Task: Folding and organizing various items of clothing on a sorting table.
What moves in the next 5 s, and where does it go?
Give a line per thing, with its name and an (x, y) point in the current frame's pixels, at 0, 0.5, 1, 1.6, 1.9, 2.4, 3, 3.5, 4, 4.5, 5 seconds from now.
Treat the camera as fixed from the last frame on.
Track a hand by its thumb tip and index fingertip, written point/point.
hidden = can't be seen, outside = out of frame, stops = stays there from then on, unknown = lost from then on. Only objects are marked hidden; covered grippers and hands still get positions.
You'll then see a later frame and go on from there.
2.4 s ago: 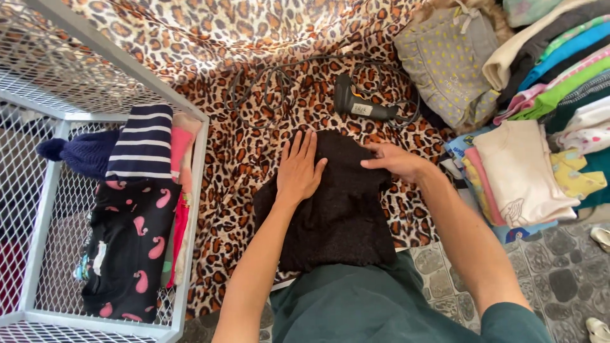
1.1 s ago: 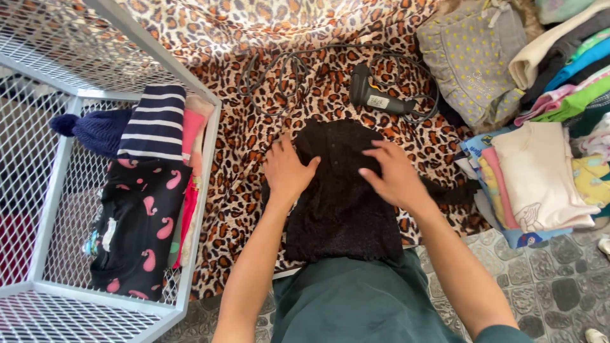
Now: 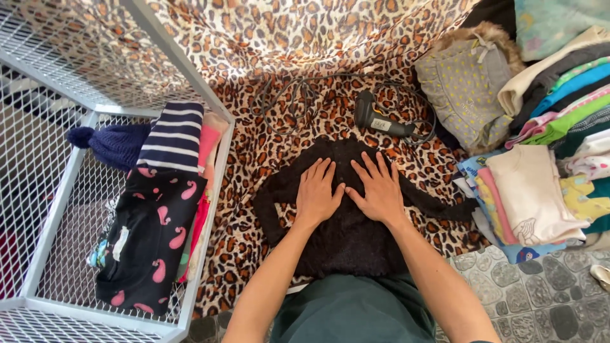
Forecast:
black long-sleeved buttoned top: (348, 210) (348, 210) (348, 210) (348, 210) (348, 210) (348, 210) (348, 210) (348, 210) (348, 210) (346, 207) (345, 224)
left hand: (343, 184)/(333, 165) (343, 186)/(334, 166) (343, 186)/(333, 164) (345, 183)/(336, 163) (342, 181)/(332, 161) (343, 179)/(334, 159) (342, 185)/(333, 163) (342, 179)/(333, 160) (341, 180)/(334, 160) (318, 235)/(298, 209) (311, 267)/(306, 252)
right hand: (345, 188)/(353, 162) (345, 191)/(354, 165) (348, 190)/(355, 162) (349, 188)/(357, 163) (345, 185)/(353, 159) (346, 185)/(353, 157) (345, 189)/(354, 162) (344, 186)/(352, 159) (344, 188)/(353, 161) (383, 233)/(402, 210) (392, 262)/(394, 232)

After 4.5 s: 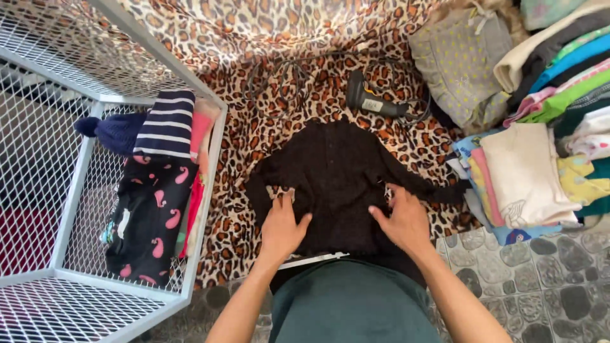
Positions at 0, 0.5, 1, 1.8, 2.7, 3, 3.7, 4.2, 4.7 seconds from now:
black long-sleeved buttoned top: (337, 189) (337, 204) (337, 200) (331, 193) (333, 194) (333, 194) (331, 195) (333, 193) (334, 190)
left hand: (310, 215)/(290, 192) (304, 245)/(299, 231) (317, 159)/(316, 144) (316, 154)/(313, 138) (320, 162)/(310, 140) (317, 162)/(310, 140) (324, 173)/(312, 142) (326, 171)/(321, 157) (327, 173)/(324, 158)
right hand: (373, 212)/(391, 189) (381, 238)/(383, 211) (323, 147)/(318, 139) (326, 135)/(330, 139) (334, 150)/(338, 156) (340, 151)/(343, 158) (337, 162)/(344, 170) (340, 160)/(349, 167) (348, 158)/(350, 136)

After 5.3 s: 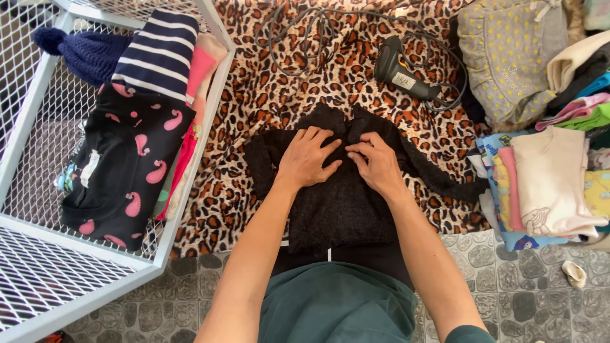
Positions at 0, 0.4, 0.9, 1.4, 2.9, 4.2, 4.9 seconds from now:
left hand: (338, 160)/(337, 143) (338, 160)/(337, 141) (338, 161)/(338, 139) (339, 161)/(338, 134) (337, 161)/(339, 137) (351, 130)/(352, 134) (334, 123)/(342, 105)
right hand: (351, 152)/(349, 150) (351, 153)/(350, 141) (348, 150)/(357, 115) (351, 142)/(355, 138) (347, 141)/(345, 137) (376, 127)/(370, 119) (358, 136)/(355, 129)

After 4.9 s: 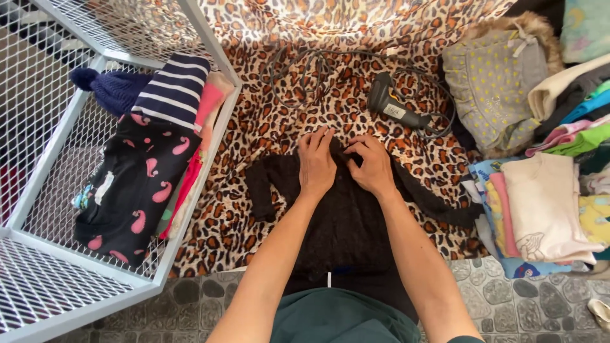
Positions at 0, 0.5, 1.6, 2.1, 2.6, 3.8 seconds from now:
left hand: (326, 147)/(333, 131) (332, 142)/(335, 145) (337, 147)/(341, 140) (339, 148)/(340, 144) (339, 149)/(341, 146) (323, 151)/(327, 130)
right hand: (350, 159)/(347, 153) (351, 155)/(347, 151) (346, 151)/(345, 153) (348, 154)/(347, 155) (347, 155)/(346, 149) (359, 144)/(371, 128)

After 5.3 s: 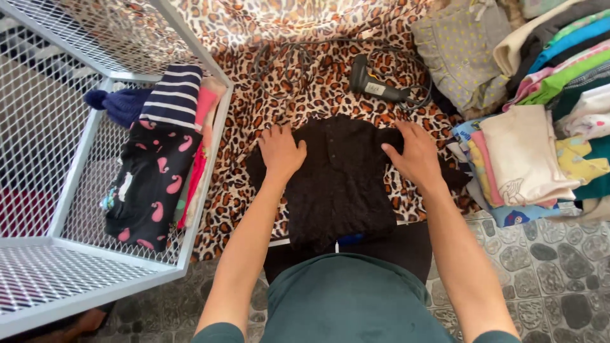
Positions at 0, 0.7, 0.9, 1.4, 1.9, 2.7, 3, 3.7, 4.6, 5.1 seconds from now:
black long-sleeved buttoned top: (338, 178) (333, 167) (333, 169) (333, 169) (336, 171) (334, 168) stops
left hand: (299, 144)/(289, 127) (297, 183)/(278, 162) (300, 223)/(293, 190) (321, 163)/(325, 147) (336, 160)/(321, 129) (338, 161)/(318, 127) (339, 163)/(326, 130) (339, 162)/(326, 131) (338, 164)/(326, 131) (332, 155)/(332, 142)
right hand: (383, 145)/(396, 122) (375, 177)/(386, 160) (373, 205)/(378, 182) (349, 174)/(351, 150) (327, 144)/(338, 143) (347, 135)/(347, 140) (339, 139)/(342, 137) (351, 115)/(351, 119) (343, 101)/(345, 102) (345, 151)/(349, 144)

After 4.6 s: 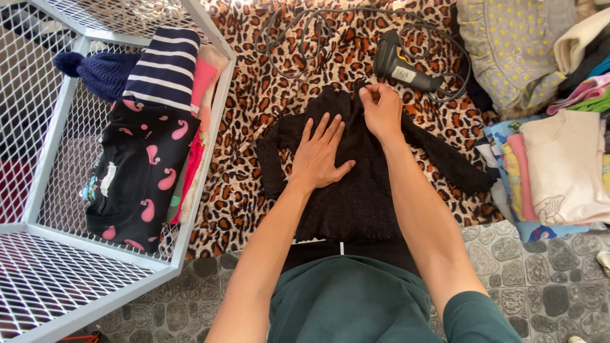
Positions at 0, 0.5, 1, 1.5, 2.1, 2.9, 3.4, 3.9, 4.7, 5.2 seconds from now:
left hand: (354, 163)/(342, 124) (347, 152)/(348, 137) (348, 159)/(349, 144) (349, 158)/(350, 144) (348, 158)/(349, 142) (349, 162)/(345, 125) (348, 163)/(345, 126) (349, 162)/(344, 125) (343, 131)/(341, 103) (344, 126)/(337, 101)
right hand: (363, 91)/(366, 92) (363, 149)/(367, 142) (366, 141)/(367, 140) (359, 143)/(361, 140) (358, 145)/(356, 142) (359, 127)/(364, 121) (355, 128)/(351, 123) (356, 128)/(354, 124) (364, 103)/(368, 90) (366, 100)/(369, 89)

